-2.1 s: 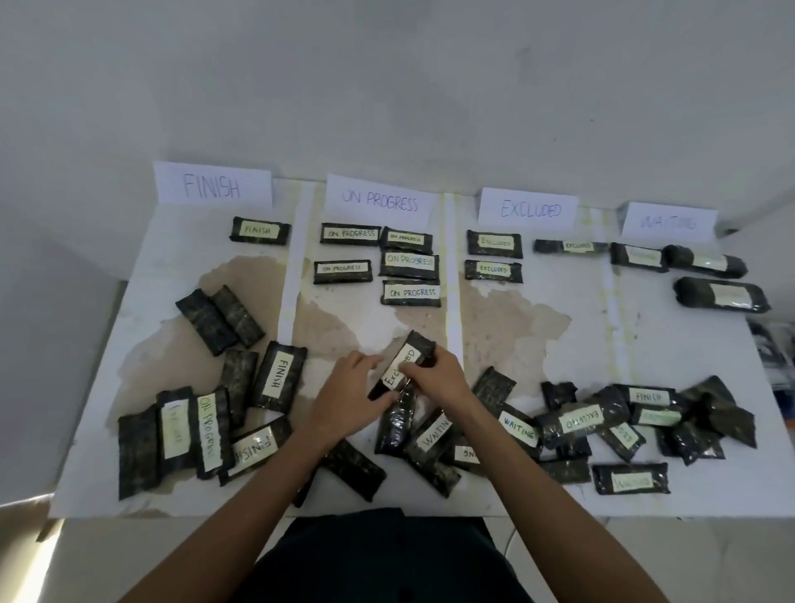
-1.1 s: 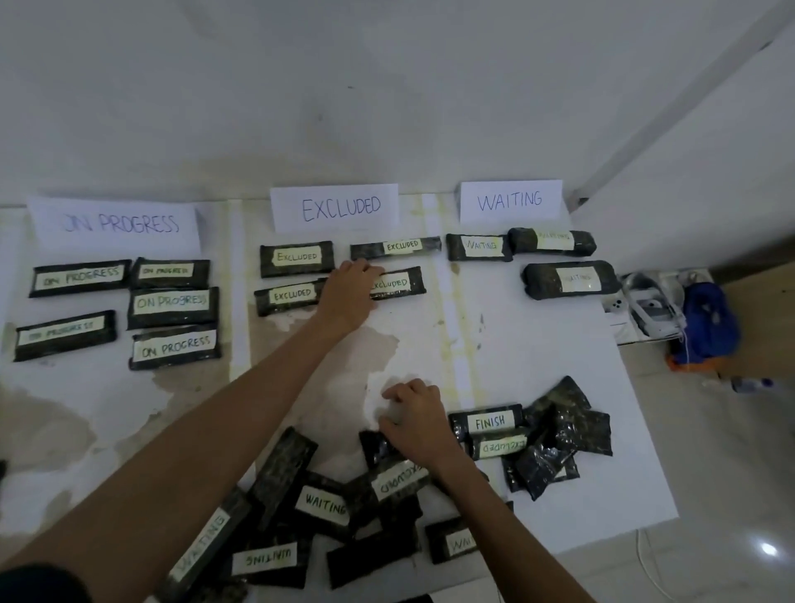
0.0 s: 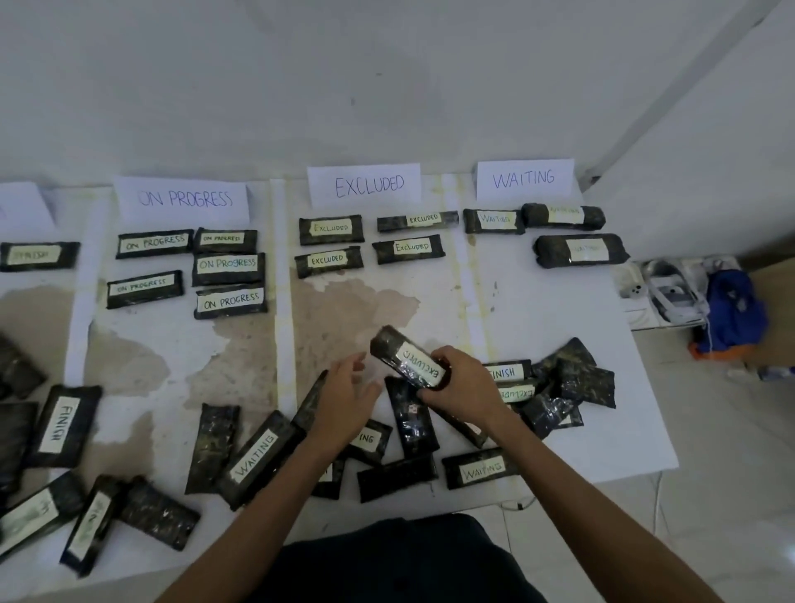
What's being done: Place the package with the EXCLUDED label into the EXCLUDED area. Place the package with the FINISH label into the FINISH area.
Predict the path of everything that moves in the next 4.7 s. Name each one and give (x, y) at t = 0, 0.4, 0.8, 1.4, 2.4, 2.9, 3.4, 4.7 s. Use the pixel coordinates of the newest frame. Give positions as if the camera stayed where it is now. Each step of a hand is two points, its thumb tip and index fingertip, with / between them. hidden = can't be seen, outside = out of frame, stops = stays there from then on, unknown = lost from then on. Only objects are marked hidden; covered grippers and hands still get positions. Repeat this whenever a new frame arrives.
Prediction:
thick black package labeled EXCLUDED: (411, 358) (388, 330) (424, 298) (424, 263) (413, 266) stops
black packet labeled FINISH: (411, 415) (411, 415) (411, 415) (405, 407) (382, 364) (247, 384) (72, 390) outside
black packet labeled ON PROGRESS: (17, 368) (17, 368) (17, 368) (17, 368) (17, 368) (17, 368) (17, 368) (5, 357)
left hand: (380, 376)/(367, 349) (399, 369)/(370, 327) (402, 327)/(402, 284) (395, 276)/(407, 249) (387, 391)/(376, 351) (252, 412)/(244, 368) (58, 421)/(63, 364) outside
right hand: (419, 393)/(430, 359) (408, 350)/(396, 354) (430, 363)/(426, 355) (391, 408)/(407, 369) (382, 371)/(396, 348) (273, 372)/(288, 346) (131, 400)/(140, 376) outside

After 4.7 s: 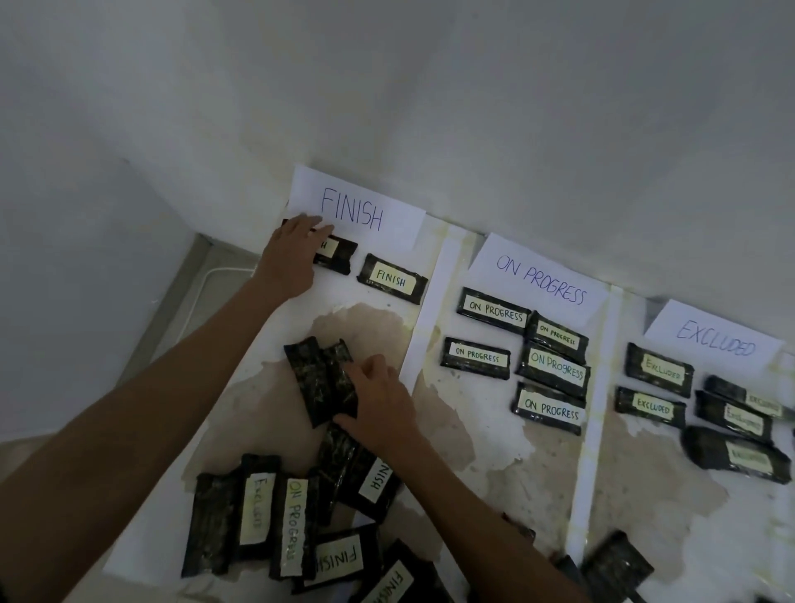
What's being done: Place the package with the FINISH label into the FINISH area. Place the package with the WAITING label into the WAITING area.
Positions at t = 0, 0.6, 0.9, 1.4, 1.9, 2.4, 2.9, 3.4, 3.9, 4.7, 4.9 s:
black packet labeled ON PROGRESS: (344, 373) (379, 374) (381, 387) (445, 414) (475, 391) stops
black packet labeled WAITING: (312, 379) (312, 379) (312, 379) (312, 379) (312, 379) (312, 379) (306, 373) (340, 382) (388, 403) (642, 555) (738, 586)
left hand: (299, 266)/(322, 228) (324, 392)/(331, 352) (379, 404)/(379, 369) (435, 424)/(451, 391) (461, 405)/(484, 376) (421, 393)/(428, 377) (334, 382)/(281, 355) (339, 383)/(351, 352) (397, 409)/(393, 391) (631, 543)/(631, 494) (717, 572)/(722, 534)
right hand: (336, 413)/(346, 362) (399, 400)/(389, 382) (376, 441)/(388, 422) (437, 450)/(440, 439) (493, 471)/(496, 446) (445, 443)/(441, 417) (373, 438)/(367, 407) (398, 425)/(397, 396) (385, 441)/(407, 402) outside/(666, 558) outside/(767, 588)

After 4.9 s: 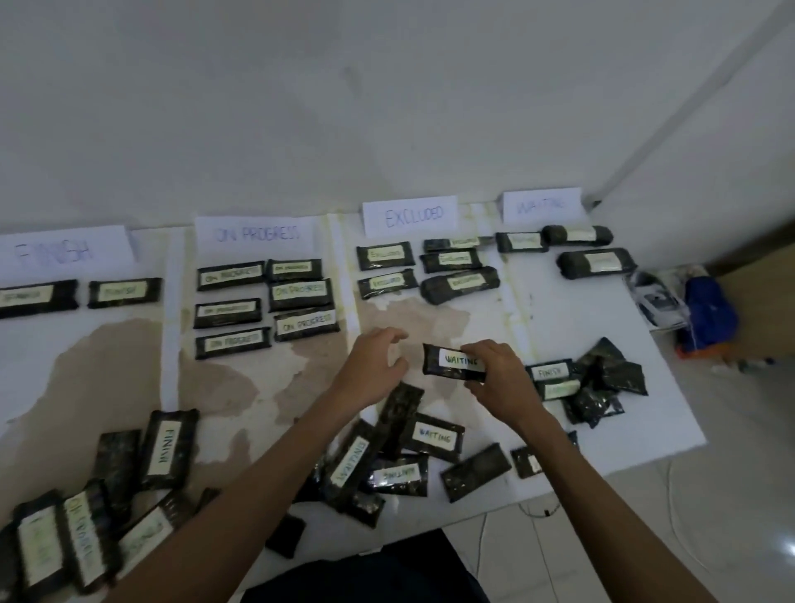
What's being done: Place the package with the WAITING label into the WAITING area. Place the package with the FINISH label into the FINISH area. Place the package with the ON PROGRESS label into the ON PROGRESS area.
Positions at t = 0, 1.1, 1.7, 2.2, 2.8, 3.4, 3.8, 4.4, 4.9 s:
black packet labeled WAITING: (457, 362) (529, 289) (536, 273) stops
black packet labeled FINISH: (549, 370) (549, 370) (549, 370) (539, 376) (534, 365) (429, 349) (286, 368) (123, 337) (117, 336)
left hand: (405, 354)/(406, 329) (508, 317)/(513, 302) (511, 321)/(515, 310) (506, 357)/(509, 348) (491, 357)/(493, 345) (382, 370)/(385, 337) (234, 405)/(229, 366) (73, 403)/(59, 368) (76, 405)/(78, 383)
right hand: (470, 386)/(465, 350) (548, 302)/(534, 282) (547, 306)/(533, 286) (565, 376)/(543, 360) (555, 382)/(538, 359) (434, 370)/(430, 335) (284, 395)/(287, 357) (120, 353)/(116, 327) (107, 353)/(111, 324)

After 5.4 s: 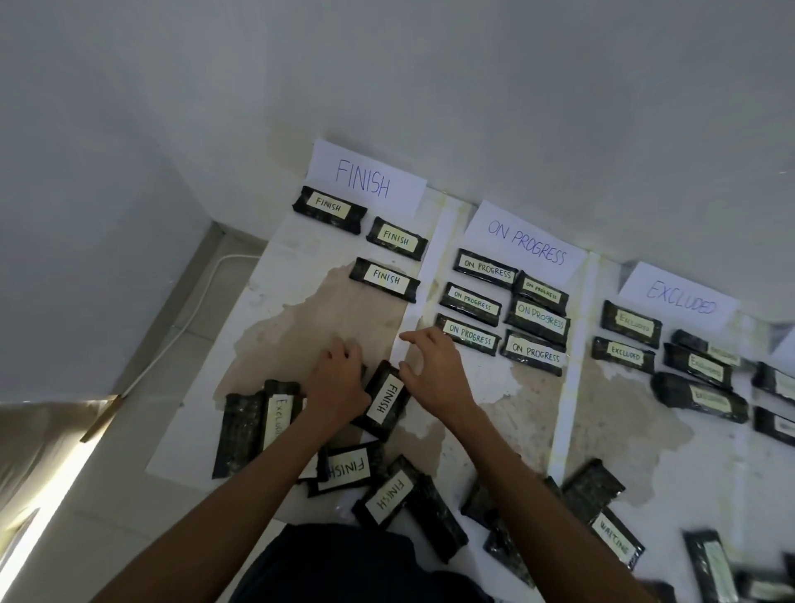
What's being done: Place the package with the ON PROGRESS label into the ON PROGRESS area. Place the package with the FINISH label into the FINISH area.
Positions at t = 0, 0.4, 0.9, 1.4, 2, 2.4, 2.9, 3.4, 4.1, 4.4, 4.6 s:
black packet labeled ON PROGRESS: (349, 382) (353, 372) (380, 383) (441, 380) (518, 394) (528, 379) stops
wide black packet labeled FINISH: (384, 400) (384, 400) (384, 400) (384, 400) (384, 400) (384, 400) (389, 396) (393, 411) (335, 361) (305, 293) (312, 261)
left hand: (361, 392)/(349, 343) (346, 370)/(352, 336) (389, 378)/(389, 364) (423, 398)/(440, 355) (505, 404)/(516, 377) (502, 386)/(517, 369) (399, 415)/(379, 367) (362, 403)/(411, 390) (322, 389)/(325, 339) (285, 322)/(291, 272) (292, 285)/(298, 240)
right hand: (402, 363)/(402, 340) (358, 400)/(365, 366) (388, 393)/(406, 365) (462, 385)/(464, 383) (529, 414)/(531, 385) (539, 400)/(540, 373) (437, 412)/(435, 384) (442, 417)/(443, 388) (396, 417)/(402, 371) (363, 391)/(363, 346) (357, 378)/(360, 336)

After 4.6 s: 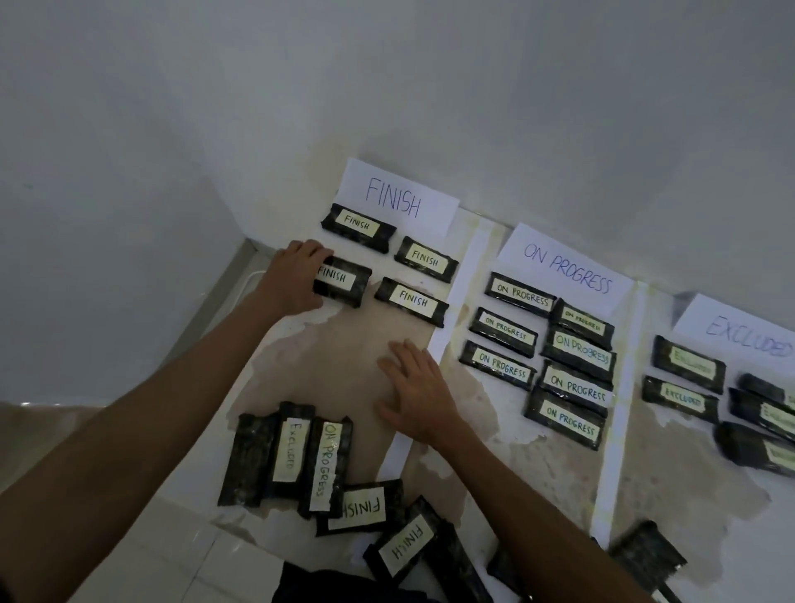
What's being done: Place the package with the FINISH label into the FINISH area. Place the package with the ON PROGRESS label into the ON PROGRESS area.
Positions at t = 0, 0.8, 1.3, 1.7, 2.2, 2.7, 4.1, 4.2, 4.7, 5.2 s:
black packet labeled ON PROGRESS: (327, 466) (327, 466) (325, 442) (366, 434) (480, 409) (482, 419) (489, 427) stops
black packet labeled FINISH: (360, 507) (360, 507) (360, 507) (360, 507) (360, 507) (364, 512) (389, 332) (387, 331) (394, 338) (394, 338)
black packet labeled FINISH: (405, 542) (405, 542) (405, 542) (405, 542) (405, 542) (405, 542) (405, 542) (405, 542) (407, 546) (419, 497)
left hand: (315, 303)/(324, 257) (311, 382)/(311, 344) (316, 422)/(314, 387) (334, 405)/(332, 375) (390, 412)/(394, 382) (378, 457)/(383, 444) (362, 344)/(346, 326) (360, 350)/(345, 329) (425, 521)/(420, 485) (414, 466)/(419, 458)
right hand: (377, 406)/(383, 360) (317, 452)/(344, 422) (304, 469)/(344, 416) (364, 462)/(386, 386) (487, 435)/(481, 389) (479, 450)/(475, 403) (402, 358)/(403, 323) (402, 354)/(401, 321) (439, 399)/(438, 368) (455, 455)/(454, 429)

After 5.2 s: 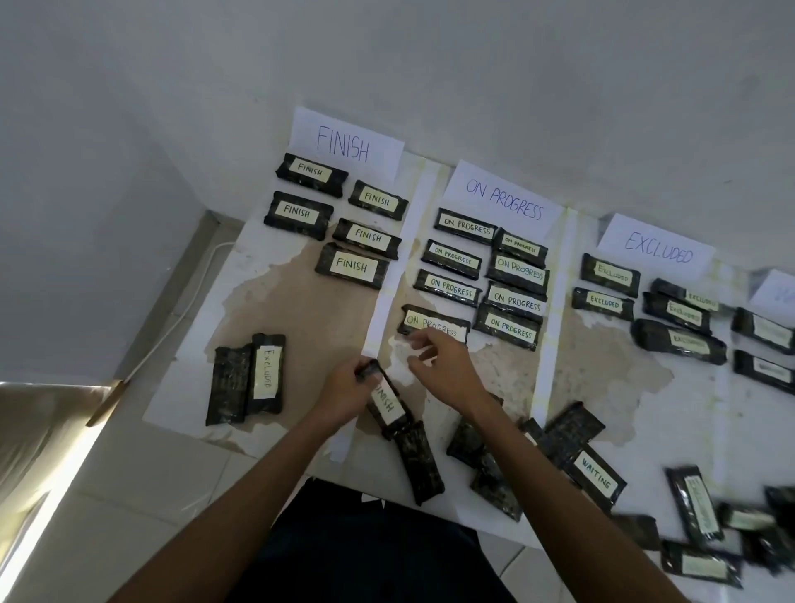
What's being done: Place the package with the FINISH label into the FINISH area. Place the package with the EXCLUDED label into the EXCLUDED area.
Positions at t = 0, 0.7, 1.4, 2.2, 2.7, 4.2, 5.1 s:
black packet labeled FINISH: (384, 398) (358, 358) (280, 249) stops
black packet labeled EXCLUDED: (267, 373) (267, 373) (267, 373) (252, 382) (339, 373) (632, 332) (628, 334)
black packet labeled WAITING: (570, 431) (570, 431) (570, 431) (570, 431) (570, 431) (581, 428) (611, 410)
left hand: (377, 372)/(381, 367) (341, 342)/(340, 331) (251, 273)/(246, 257) (278, 356)/(269, 333) (333, 337)/(321, 334) (593, 412)/(576, 388) (596, 398)/(590, 389)
right hand: (411, 357)/(409, 337) (353, 375)/(364, 340) (279, 265)/(288, 240) (325, 355)/(326, 327) (337, 390)/(347, 355) (617, 356)/(616, 327) (614, 433)/(624, 401)

